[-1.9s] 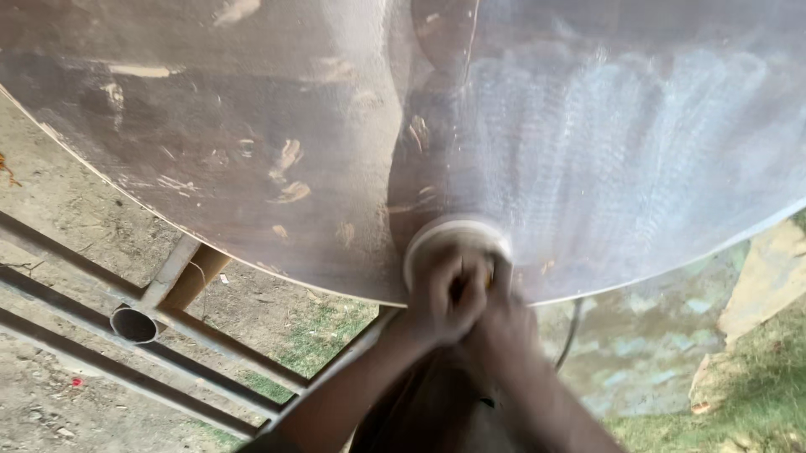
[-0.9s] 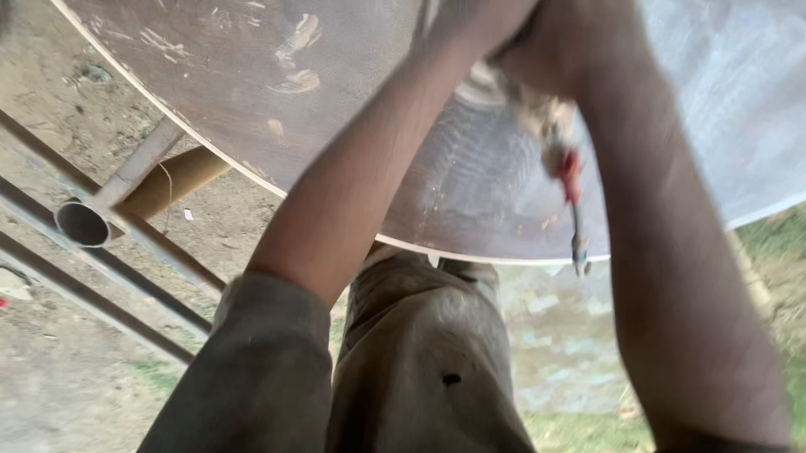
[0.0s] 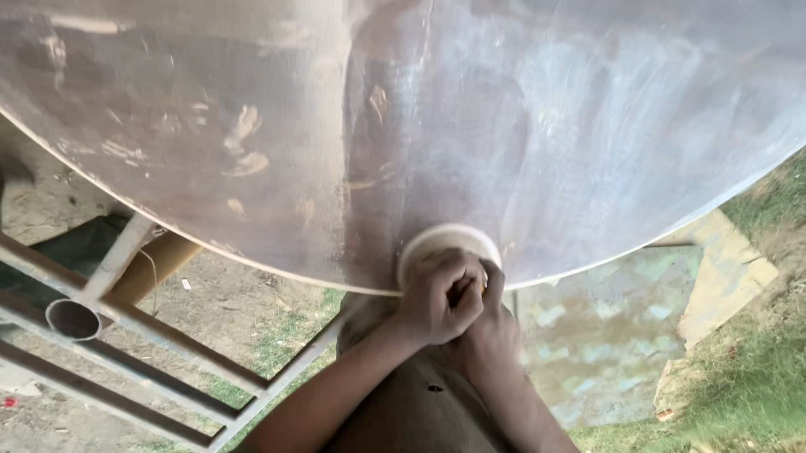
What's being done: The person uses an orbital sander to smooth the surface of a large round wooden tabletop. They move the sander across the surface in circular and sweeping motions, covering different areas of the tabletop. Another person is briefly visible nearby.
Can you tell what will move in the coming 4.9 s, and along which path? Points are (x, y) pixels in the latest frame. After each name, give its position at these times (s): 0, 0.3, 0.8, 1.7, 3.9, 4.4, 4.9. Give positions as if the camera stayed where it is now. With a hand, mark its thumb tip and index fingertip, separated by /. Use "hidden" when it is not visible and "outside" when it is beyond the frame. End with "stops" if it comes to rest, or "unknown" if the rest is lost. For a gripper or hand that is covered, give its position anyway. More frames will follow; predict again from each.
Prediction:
orbital disc sander with power cord: (451, 267) (503, 97) (588, 241) (538, 222) hidden (502, 205) (445, 243)
left hand: (475, 271)/(465, 279) (562, 65)/(543, 71) (673, 248)/(662, 238) (549, 207)/(549, 208) unknown
right hand: (454, 309)/(464, 261) (492, 127)/(515, 78) (586, 263)/(611, 230) (548, 238)/(546, 200) unknown

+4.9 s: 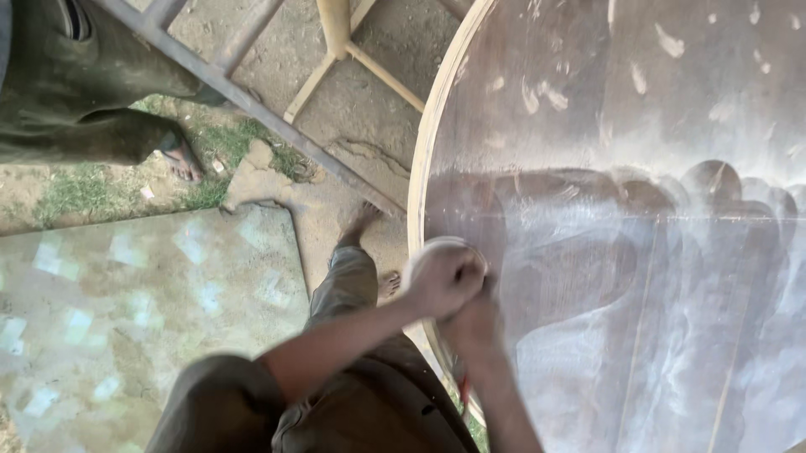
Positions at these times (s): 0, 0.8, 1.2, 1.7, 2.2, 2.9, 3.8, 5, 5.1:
orbital disc sander with power cord: (448, 277) (442, 248) (486, 270) (464, 265) (557, 247) (536, 237) (578, 288) (429, 293) (414, 297)
left hand: (478, 274)/(475, 275) (471, 264)/(464, 265) (534, 277)/(528, 277) (515, 279)/(495, 278) (614, 265)/(596, 256) (580, 248)/(570, 244) (632, 313)/(612, 305) (448, 294)/(453, 291) (426, 298)/(431, 301)
right hand: (440, 299)/(459, 256) (430, 279)/(441, 271) (469, 287)/(507, 271) (441, 290)/(473, 275) (544, 253)/(584, 236) (494, 251)/(528, 237) (556, 293)/(601, 283) (389, 309)/(414, 293) (370, 315)/(396, 293)

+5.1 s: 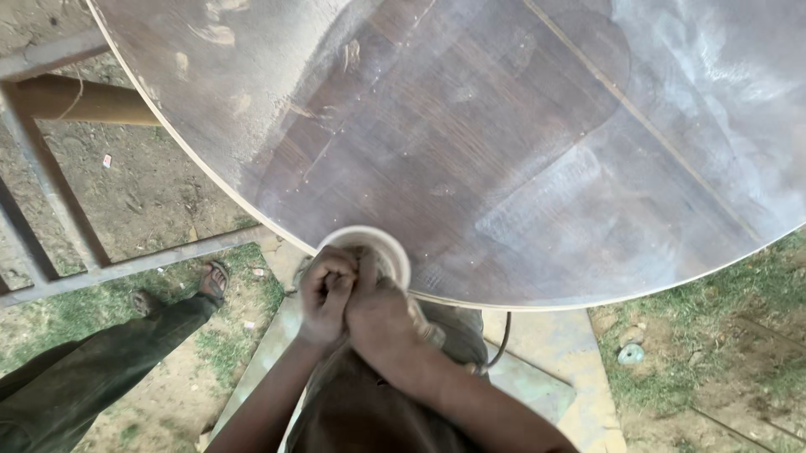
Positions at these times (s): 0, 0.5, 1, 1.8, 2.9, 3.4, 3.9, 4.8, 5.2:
orbital disc sander with power cord: (363, 271) (624, 115) (408, 265) (413, 228) hidden hidden hidden outside (720, 269)
left hand: (349, 274)/(352, 274) (741, 54)/(706, 59) (407, 264)/(408, 267) (239, 271)/(234, 266) unknown
right hand: (359, 311)/(365, 274) (611, 126)/(631, 96) (398, 292)/(406, 264) (409, 259)/(427, 230) unknown

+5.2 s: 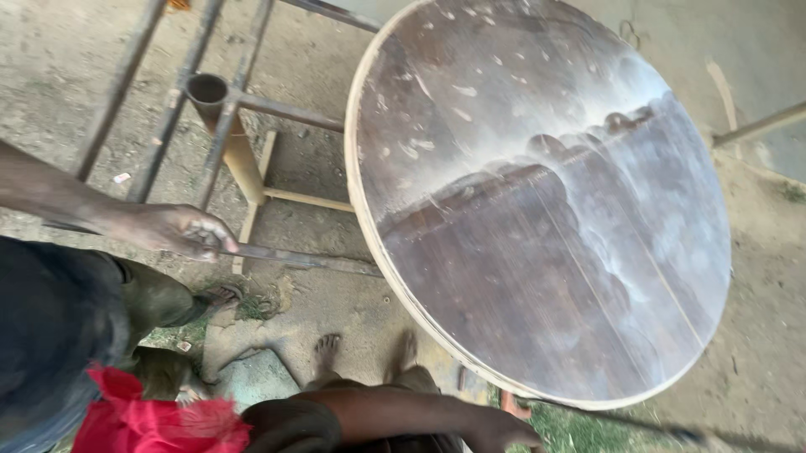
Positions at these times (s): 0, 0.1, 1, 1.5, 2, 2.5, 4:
orbital disc sander with power cord: (644, 354) (663, 400) outside outside outside outside (565, 329)
left hand: outside/(542, 448) (536, 445)/(530, 418) (568, 451)/(576, 430) (537, 371)/(531, 358) outside (643, 446)/(615, 422) (440, 424)/(424, 392)

